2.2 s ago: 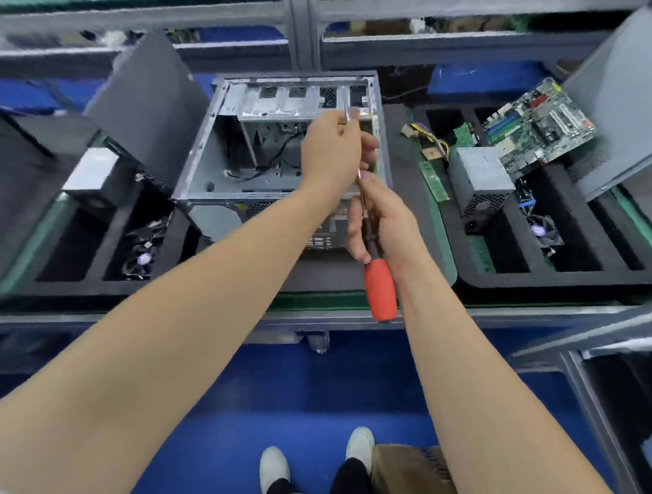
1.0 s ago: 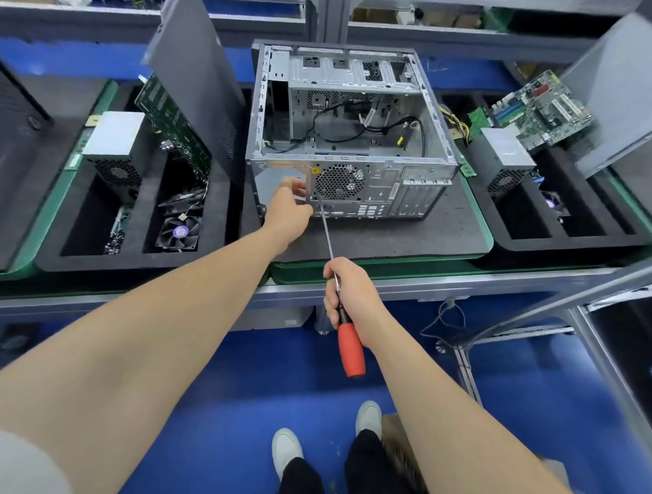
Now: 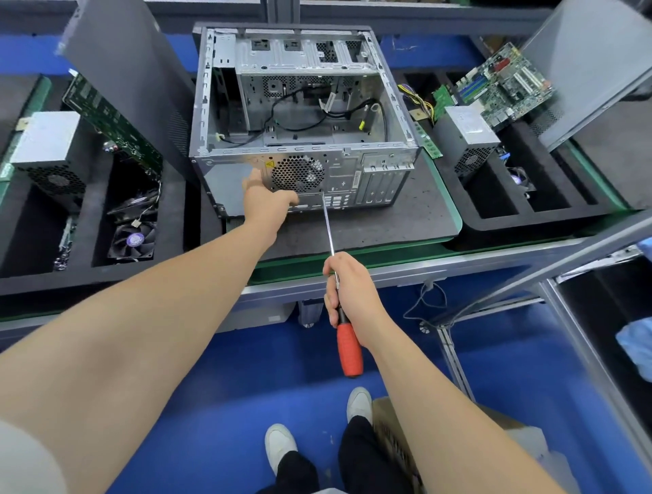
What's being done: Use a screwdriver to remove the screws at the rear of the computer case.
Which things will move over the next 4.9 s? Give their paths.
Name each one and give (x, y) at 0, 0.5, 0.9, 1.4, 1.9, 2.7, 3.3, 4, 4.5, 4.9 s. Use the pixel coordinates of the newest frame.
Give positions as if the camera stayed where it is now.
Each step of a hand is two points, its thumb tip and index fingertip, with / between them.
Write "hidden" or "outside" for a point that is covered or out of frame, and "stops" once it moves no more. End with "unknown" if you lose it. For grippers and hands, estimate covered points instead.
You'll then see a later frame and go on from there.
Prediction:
red-handled screwdriver: (341, 310) (341, 310) (341, 309) (344, 310) (346, 310) (354, 307) (350, 303) (360, 300) (354, 305) (338, 310)
left hand: (298, 199)/(278, 181) (341, 172)/(329, 150) (323, 190)/(312, 154) (327, 185)/(311, 160) (325, 186)/(306, 165) stops
right hand: (332, 273)/(324, 280) (332, 272)/(324, 279) (332, 270)/(325, 278) (333, 269)/(325, 278) (337, 267)/(327, 277) (344, 260)/(329, 270) (336, 258)/(329, 269) (341, 261)/(333, 268) (345, 271)/(327, 282) (324, 279)/(318, 283)

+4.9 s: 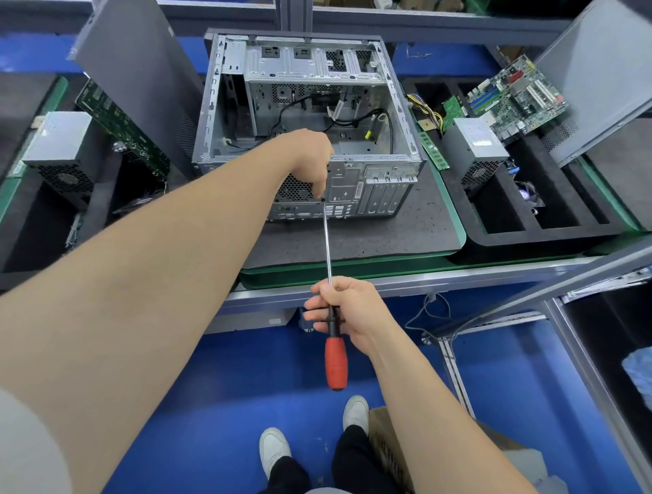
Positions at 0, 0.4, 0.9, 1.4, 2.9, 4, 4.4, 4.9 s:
red-handled screwdriver: (333, 321) (353, 319) (352, 320) (357, 318) (355, 293) (354, 318) stops
left hand: (327, 194)/(309, 173) (327, 195)/(309, 173) (329, 194)/(310, 174) (328, 193)/(310, 175) (327, 196)/(312, 173) (313, 167)/(316, 156) (325, 206)/(329, 209) (327, 204)/(336, 203)
right hand: (321, 289)/(315, 293) (338, 282)/(333, 291) (340, 276)/(335, 287) (337, 272)/(325, 274) (347, 266)/(349, 276) (340, 266)/(323, 263) (340, 266)/(325, 264) (330, 266)/(332, 266)

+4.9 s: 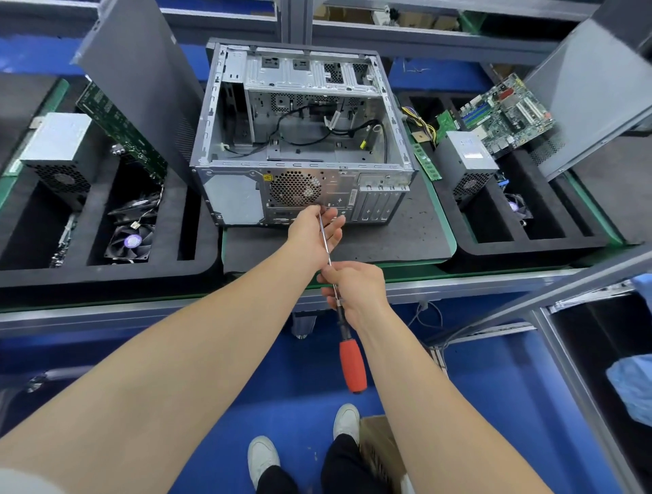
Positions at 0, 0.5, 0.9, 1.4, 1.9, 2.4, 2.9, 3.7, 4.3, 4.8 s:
red-handled screwdriver: (342, 323) (350, 328) (369, 322) (468, 283) (468, 283) (375, 304) (282, 334) (289, 324) (290, 322) (280, 325)
left hand: (321, 210)/(330, 210) (316, 217)/(327, 215) (358, 236)/(362, 236) (475, 223)/(477, 230) (479, 207)/(474, 229) (383, 244)/(388, 247) (273, 242)/(262, 222) (282, 220)/(264, 195) (285, 226)/(269, 197) (285, 222)/(261, 183)
right hand: (323, 271)/(324, 271) (333, 281)/(330, 274) (372, 267)/(374, 271) (490, 236)/(475, 242) (477, 244)/(468, 248) (381, 250)/(369, 265) (268, 288)/(262, 290) (274, 276)/(262, 278) (284, 269)/(271, 270) (271, 283)/(264, 287)

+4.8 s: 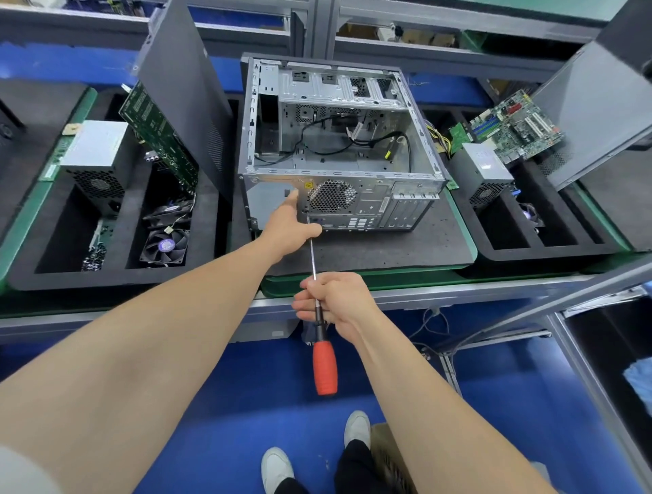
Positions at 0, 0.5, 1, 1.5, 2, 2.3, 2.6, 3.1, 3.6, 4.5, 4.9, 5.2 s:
red-handled screwdriver: (320, 327) (335, 321) (337, 303) (337, 320) (344, 299) (335, 328) (337, 332) (347, 320) (340, 306) (344, 307) (331, 328) (345, 322)
left hand: (318, 228)/(293, 191) (318, 219)/(302, 198) (317, 219)/(304, 202) (314, 216)/(300, 196) (325, 219)/(302, 196) (317, 222)/(294, 195) (320, 225)/(299, 196) (317, 219)/(301, 199) (319, 224)/(294, 196) (321, 225)/(303, 201) stops
right hand: (310, 286)/(303, 290) (315, 271)/(310, 275) (332, 274)/(330, 283) (319, 270)/(310, 271) (335, 275)/(329, 280) (320, 277)/(307, 277) (319, 287)/(311, 288) (321, 266)/(308, 266) (327, 275)/(332, 279) (335, 279)/(332, 285) (317, 278)/(307, 277) (333, 285)/(323, 285)

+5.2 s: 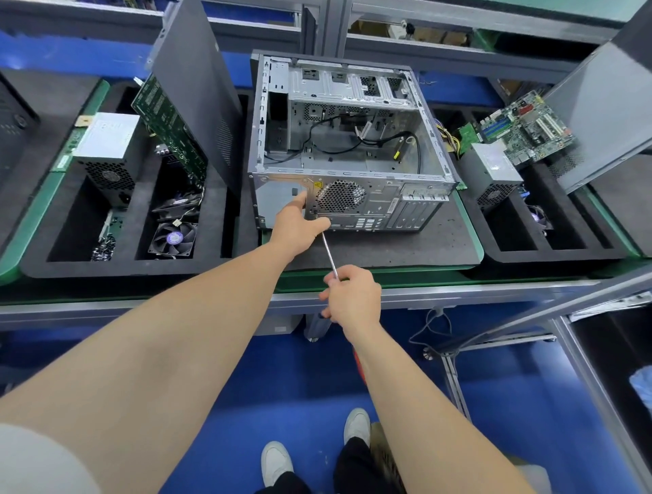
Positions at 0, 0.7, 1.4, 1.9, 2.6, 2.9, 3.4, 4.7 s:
red-handled screwdriver: (349, 319) (330, 328) (345, 326) (343, 329) (339, 341) (357, 343) (486, 294) (447, 209)
left hand: (327, 221)/(313, 196) (322, 217)/(314, 198) (323, 218)/(313, 197) (311, 215)/(307, 198) (322, 219)/(310, 211) (357, 249)/(355, 242) (485, 237)/(495, 240) (452, 202)/(441, 187)
right hand: (339, 282)/(329, 281) (318, 275)/(311, 274) (327, 272)/(316, 272) (320, 278)/(320, 276) (324, 290)/(326, 288) (361, 291)/(365, 292) (497, 249)/(491, 252) (445, 189)/(444, 179)

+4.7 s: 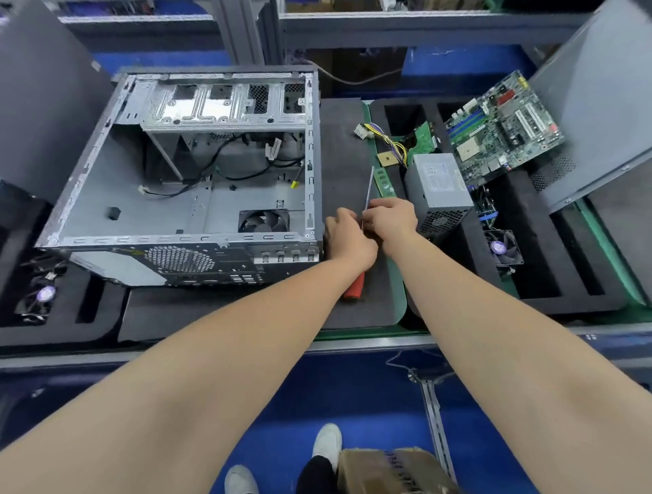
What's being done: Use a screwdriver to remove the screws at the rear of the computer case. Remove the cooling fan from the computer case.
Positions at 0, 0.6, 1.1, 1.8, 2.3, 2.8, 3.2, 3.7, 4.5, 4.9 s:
black case cooling fan: (264, 222) (264, 222) (281, 229) (286, 144) (430, 132) (527, 226) (525, 267) (514, 280) (521, 281) (521, 281)
left hand: (365, 242)/(355, 221) (297, 130)/(312, 112) (250, 217)/(240, 224) (239, 151)/(248, 167) (367, 150)/(377, 161) (473, 254)/(484, 249) (502, 271)/(502, 266) (499, 264)/(501, 261) (371, 223)/(363, 210) (357, 242)/(348, 235)
right hand: (366, 221)/(368, 206) (338, 124)/(327, 116) (266, 219)/(278, 222) (253, 123)/(265, 121) (438, 114)/(450, 91) (539, 214)/(556, 196) (547, 255)/(559, 244) (521, 271)/(543, 278) (386, 216)/(389, 215) (366, 237)/(361, 234)

